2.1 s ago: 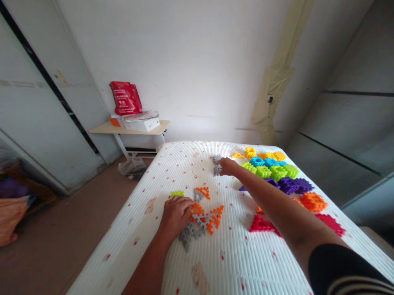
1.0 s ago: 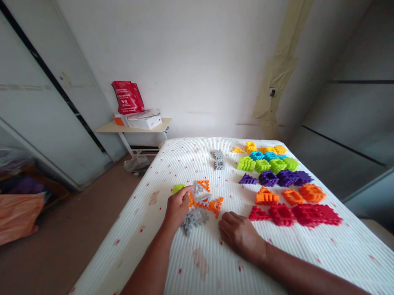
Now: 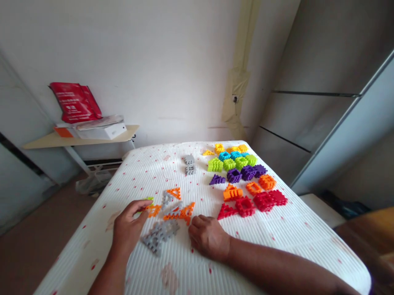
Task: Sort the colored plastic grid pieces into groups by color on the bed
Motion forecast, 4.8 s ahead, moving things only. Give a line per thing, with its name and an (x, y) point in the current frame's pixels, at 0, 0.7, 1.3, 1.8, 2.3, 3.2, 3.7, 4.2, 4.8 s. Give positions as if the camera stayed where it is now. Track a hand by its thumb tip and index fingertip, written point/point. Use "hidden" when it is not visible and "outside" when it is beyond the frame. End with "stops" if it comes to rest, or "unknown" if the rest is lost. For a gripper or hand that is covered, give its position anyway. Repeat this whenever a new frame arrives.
orange square grid piece: (152, 211) (173, 213) (193, 216) (198, 214) (195, 220) (271, 176) stops
orange triangle grid piece: (173, 216) (173, 216) (173, 216) (173, 216) (173, 216) (173, 216) (173, 216) (177, 216) (167, 209)
right hand: (192, 237)/(194, 237) (192, 236)/(193, 236) (193, 234)/(191, 211) (204, 227)/(197, 209) (198, 236)/(190, 215) (275, 182)/(267, 175) (273, 181)/(267, 176) unknown

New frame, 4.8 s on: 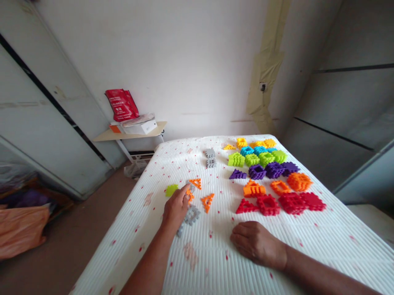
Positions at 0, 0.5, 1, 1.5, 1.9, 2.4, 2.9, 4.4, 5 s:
orange triangle grid piece: (189, 196) (186, 196) (189, 193) (205, 197) (208, 201) (255, 180) (254, 184) stops
orange triangle grid piece: (207, 202) (207, 202) (207, 202) (207, 202) (207, 202) (207, 202) (207, 202) (208, 199) (220, 204)
left hand: (185, 196)/(191, 185) (184, 195)/(183, 191) (184, 192)/(179, 193) (199, 199)/(192, 200) (205, 204)/(199, 206) (201, 200)/(199, 200) (202, 201)/(200, 202) (207, 207)/(208, 204) (214, 211)/(217, 214)
right hand: (234, 243)/(238, 249) (235, 243)/(238, 247) (234, 240)/(237, 244) (214, 204)/(212, 203) (217, 205)/(214, 205) (262, 181)/(257, 176) (261, 184)/(256, 180) (239, 199)/(235, 201) (226, 209)/(222, 207)

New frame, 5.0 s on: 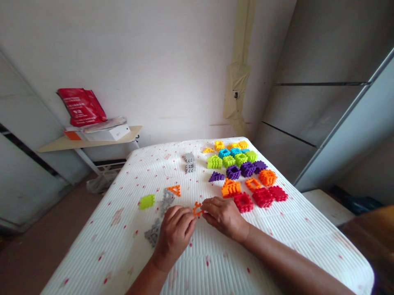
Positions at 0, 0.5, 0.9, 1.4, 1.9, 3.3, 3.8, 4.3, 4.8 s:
orange triangle grid piece: (198, 210) (230, 176) (230, 185) (229, 185) (233, 184) (233, 184) (233, 184) hidden hidden
orange triangle grid piece: (175, 190) (175, 190) (175, 190) (175, 190) (175, 190) (198, 197) (205, 196) (230, 182) (229, 185)
left hand: (193, 218)/(196, 221) (190, 216)/(193, 210) (189, 216)/(192, 212) (189, 216)/(192, 212) (173, 200)/(176, 196) (190, 199)/(190, 203) (195, 202)/(197, 203) (191, 201)/(193, 200) (190, 201)/(191, 200)
right hand: (204, 214)/(201, 212) (235, 179)/(232, 175) (237, 182)/(231, 178) (236, 184)/(231, 180) (239, 179)/(236, 177) (210, 207)/(206, 202) (216, 199)/(212, 197) (238, 182)/(234, 176) (236, 182)/(232, 177)

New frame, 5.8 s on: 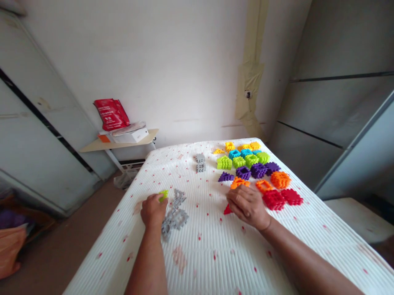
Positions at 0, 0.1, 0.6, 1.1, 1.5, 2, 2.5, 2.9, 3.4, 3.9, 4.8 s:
lime green square piece: (162, 194) (162, 194) (196, 192) (208, 197) (209, 197) (210, 197) (242, 162) (265, 152) (262, 154) stops
right hand: (231, 201)/(225, 199) (224, 210)/(219, 208) (213, 213)/(210, 200) (216, 207)/(212, 195) (216, 207)/(214, 195) (218, 204)/(215, 198) (252, 170)/(250, 168) (272, 154)/(271, 153) (269, 156)/(267, 155) (271, 153)/(268, 151) (220, 254)/(220, 256)

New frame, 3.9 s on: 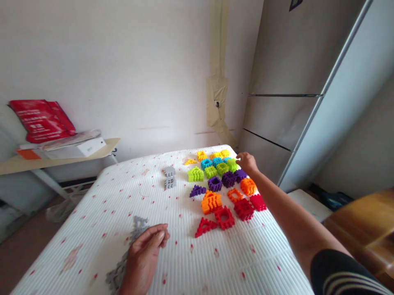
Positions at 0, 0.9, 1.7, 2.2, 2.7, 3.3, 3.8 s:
gray square grid piece: (134, 263) (134, 263) (150, 260) (148, 262) (151, 214) (169, 178) (168, 181)
left hand: (161, 232)/(162, 227) (133, 278)/(139, 253) (144, 274)/(151, 260) (131, 267)/(138, 246) (123, 237)/(131, 228) (125, 243)/(131, 235) (136, 247)/(135, 231)
right hand: (239, 161)/(237, 159) outside (187, 291)/outside (162, 273)/(158, 254) (165, 217)/(154, 207) (177, 181)/(171, 176) (177, 181)/(173, 180)

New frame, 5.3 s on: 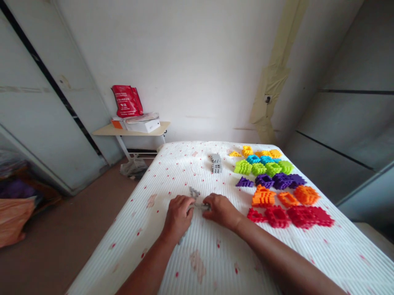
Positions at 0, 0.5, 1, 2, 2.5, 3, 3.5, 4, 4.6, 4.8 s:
gray triangle grid piece: (199, 206) (212, 182) stops
gray triangle grid piece: (194, 193) (194, 193) (194, 193) (203, 186) (212, 182) stops
gray triangle grid piece: hidden (182, 222) (182, 222) (182, 222) (182, 222) (182, 222) (175, 214) (177, 203) (175, 200) (175, 200)
gray triangle grid piece: (181, 239) (181, 239) (181, 239) (181, 239) (181, 239) (181, 239) (181, 239) (180, 234) (188, 225) (188, 226)
left hand: (188, 208)/(194, 204) (181, 202)/(186, 198) (191, 208)/(197, 198) (178, 203)/(183, 203) (175, 203)/(180, 201) (174, 202)/(179, 199) (170, 220)/(177, 212) (171, 209)/(174, 202) (170, 207)/(172, 199) (171, 206)/(171, 199)
right hand: (206, 212)/(204, 205) (218, 184)/(216, 183) (217, 179)/(215, 174) (207, 192)/(204, 185) (217, 184)/(214, 179) (216, 185)/(214, 178) (200, 218)/(195, 218) (185, 239)/(183, 231) (200, 221)/(193, 212) (194, 234)/(189, 227)

